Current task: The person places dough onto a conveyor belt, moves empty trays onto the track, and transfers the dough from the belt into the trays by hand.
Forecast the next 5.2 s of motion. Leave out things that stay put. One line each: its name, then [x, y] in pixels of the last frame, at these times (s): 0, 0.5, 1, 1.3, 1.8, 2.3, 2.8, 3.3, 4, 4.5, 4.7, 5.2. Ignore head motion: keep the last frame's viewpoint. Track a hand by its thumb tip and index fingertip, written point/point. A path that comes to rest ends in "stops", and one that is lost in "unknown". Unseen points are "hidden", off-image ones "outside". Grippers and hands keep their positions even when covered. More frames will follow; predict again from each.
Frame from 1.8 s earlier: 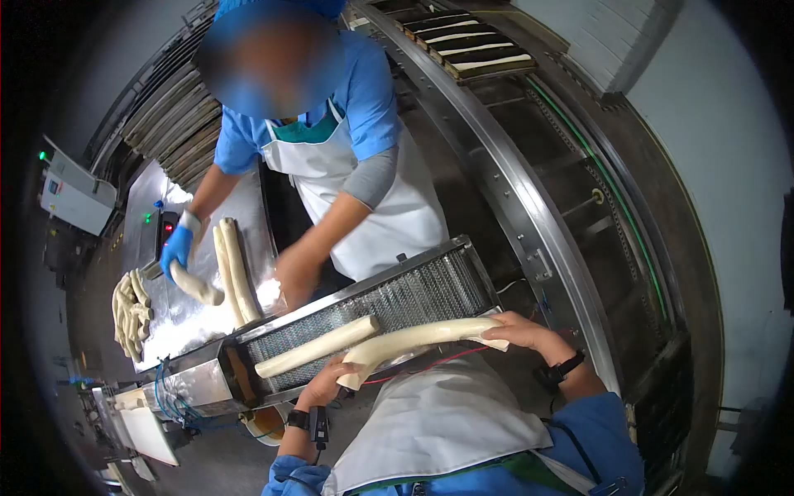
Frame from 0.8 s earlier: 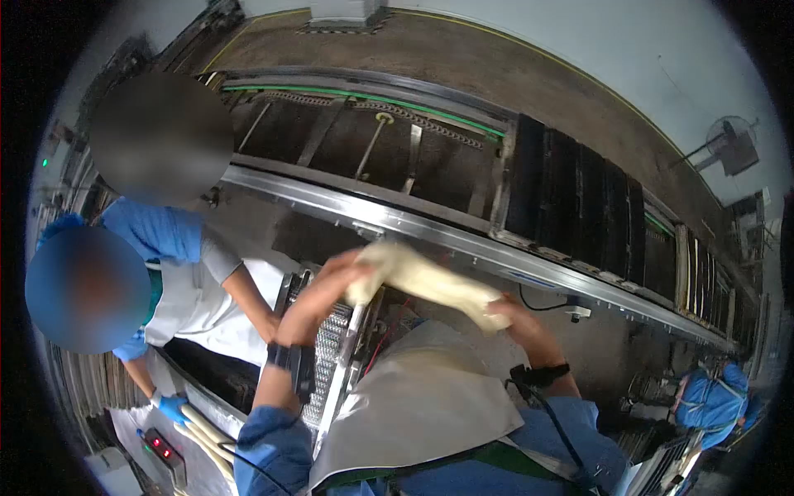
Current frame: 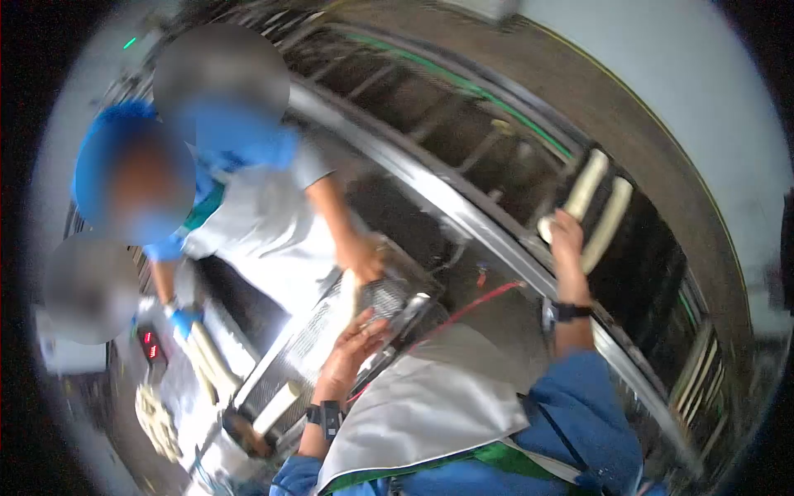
pair of pale dough logs: [598, 206] [425, 214] stops
pale dough log: [275, 409] [275, 409] [295, 383] [316, 363] [328, 355] [413, 413] [546, 387] [526, 224] [228, 217] stops
pair of pale dough logs: hidden hidden hidden hidden hidden hidden hidden hidden [256, 452] [256, 452] [256, 452] [265, 438]
left hand: [365, 332]/[370, 313] [322, 374]/[311, 361] [304, 392]/[289, 380] [303, 405]/[286, 395] [334, 402]/[331, 389] [410, 406]/[419, 373] [338, 397]/[336, 379] [334, 424]/[330, 408] [335, 418]/[334, 404] [329, 421]/[328, 407] [329, 423]/[329, 409] [308, 421]/[294, 408]
right hand: [551, 222]/[554, 213] [510, 245]/[500, 230] [485, 324]/[480, 320] [495, 336]/[492, 333] [457, 337]/[457, 330] [419, 337]/[412, 334] [548, 217]/[550, 200] [471, 197]/[490, 177] [478, 337]/[474, 329] [510, 352]/[509, 351] [508, 354]/[507, 352] [514, 365]/[510, 359]

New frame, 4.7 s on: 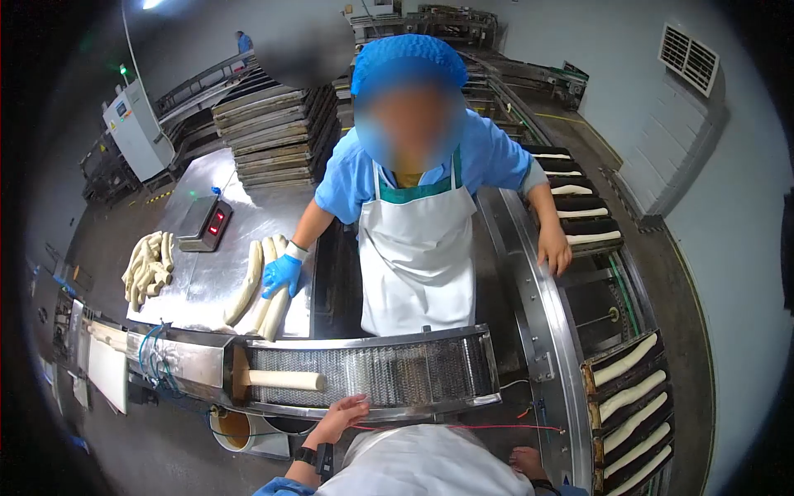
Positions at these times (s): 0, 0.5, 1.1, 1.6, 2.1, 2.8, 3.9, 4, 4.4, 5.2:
pair of pale dough logs: [285, 379] [300, 374] [328, 388] [332, 418] [363, 444] [332, 478] [273, 479] [280, 485] outside outside
left hand: [364, 406]/[365, 398] [340, 394]/[338, 375] [313, 404]/[304, 383] [380, 424]/[385, 409] [346, 437]/[348, 428] [301, 454]/[302, 451] [276, 459]/[280, 453] [284, 464]/[289, 459] [302, 479]/[308, 473] outside/[320, 490]
right hand: [513, 452]/[512, 451] [510, 464]/[508, 459] [524, 437]/[523, 431] [411, 424]/[402, 407] [433, 436]/[432, 432] [442, 478]/[445, 472] [354, 494]/[354, 482] [364, 490]/[363, 481] [388, 494]/[386, 487] outside

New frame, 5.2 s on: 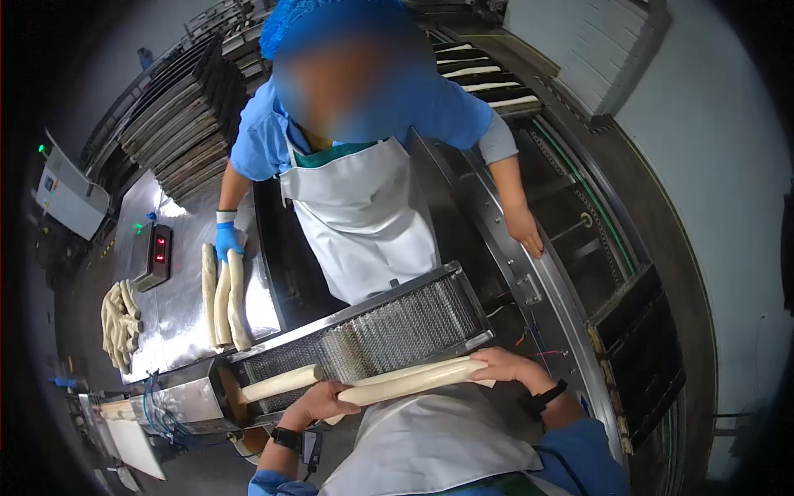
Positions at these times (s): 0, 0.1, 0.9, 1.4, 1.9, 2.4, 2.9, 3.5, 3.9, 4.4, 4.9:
pair of pale dough logs: [409, 379] [418, 384] [721, 376] [688, 324] [669, 281] [646, 246] [572, 162] stops
left hand: [357, 409]/[357, 395] [361, 406]/[362, 398] [621, 370]/[622, 335] [456, 356]/[457, 339] [403, 364]/[397, 355] [401, 372]/[399, 364] [390, 389]/[384, 381] [387, 386]/[377, 379] [368, 380]/[359, 370] [354, 394]/[347, 384] [305, 386]/[300, 360]
right hand: [471, 378]/[470, 369] [474, 379]/[471, 372] [611, 427]/[600, 408] [615, 363]/[603, 358] [633, 356]/[627, 345] [604, 309]/[613, 312] [569, 267]/[564, 253] [540, 262]/[532, 246] [532, 328]/[517, 318] [480, 357]/[468, 348] [439, 377]/[417, 359]

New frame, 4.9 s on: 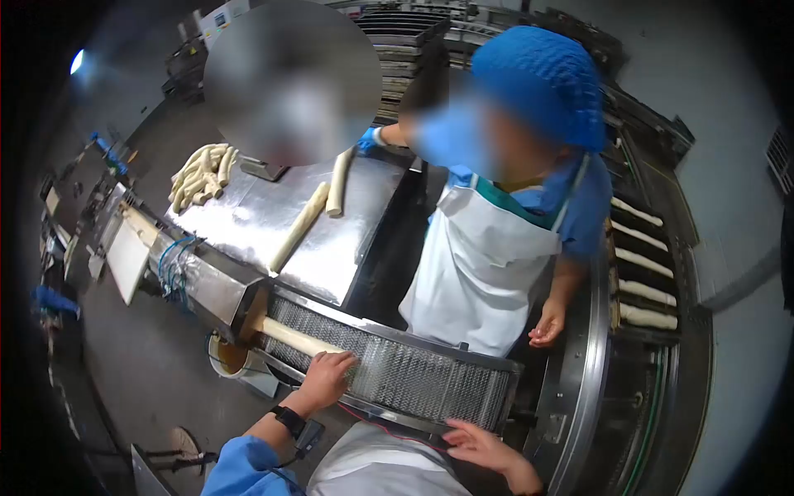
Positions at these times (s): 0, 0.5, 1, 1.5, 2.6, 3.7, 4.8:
bunch of three dough logs: [304, 343] [315, 354] [346, 372] [369, 394] [371, 410] [340, 382] [426, 418]
left hand: [345, 380]/[356, 359] [337, 380]/[339, 356] [386, 408]/[401, 390] [368, 405]/[375, 390] [303, 378]/[304, 376] [263, 357]/[263, 352] [368, 408]/[379, 402]
right hand: [449, 452]/[447, 423] [411, 430]/[412, 373] [407, 429]/[416, 400] [405, 419]/[404, 404] [455, 445]/[461, 440] [389, 422]/[393, 418] [468, 441]/[471, 427]

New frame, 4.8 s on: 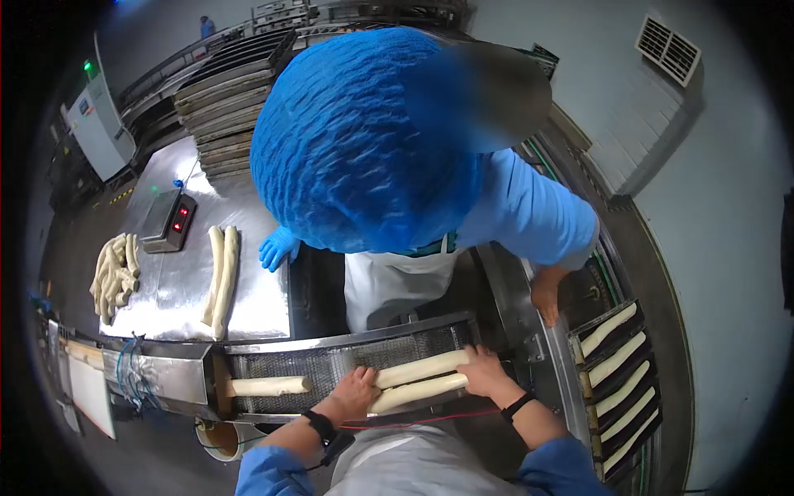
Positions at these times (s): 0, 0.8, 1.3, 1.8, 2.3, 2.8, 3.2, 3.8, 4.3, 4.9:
bunch of three dough logs: [421, 381] [323, 430] [278, 428] [311, 442] [347, 470] outside outside outside outside outside
left hand: [367, 404]/[373, 394] [282, 453]/[274, 437] [247, 437]/[248, 429] [277, 448]/[279, 436] [300, 468]/[299, 457] [328, 493]/[329, 479] [334, 494]/[342, 481] outside/[357, 485] outside/[398, 493] [606, 487]/[627, 486]
right hand: [468, 383]/[462, 371] [413, 436]/[407, 424] [363, 449]/[353, 435] [392, 459]/[383, 445] [418, 477]/[414, 463] outside outside outside outside outside

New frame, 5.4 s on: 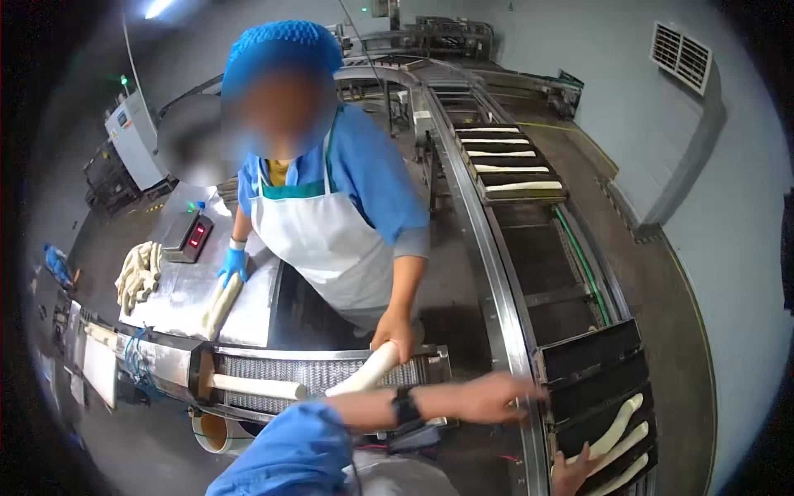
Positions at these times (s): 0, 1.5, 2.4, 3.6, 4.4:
bunch of three dough logs: [618, 449] [521, 438] [184, 385] stops
pale dough log: hidden [220, 385] [220, 385] [216, 419] [232, 453]
left hand: [520, 416]/[543, 394] [324, 440]/[330, 430] [302, 441]/[306, 429] [302, 446]/[307, 432] [269, 441]/[272, 431]
right hand: [566, 453]/[587, 443] [555, 435]/[578, 442] [499, 379]/[497, 363] [313, 445]/[308, 428] [346, 472]/[347, 467]

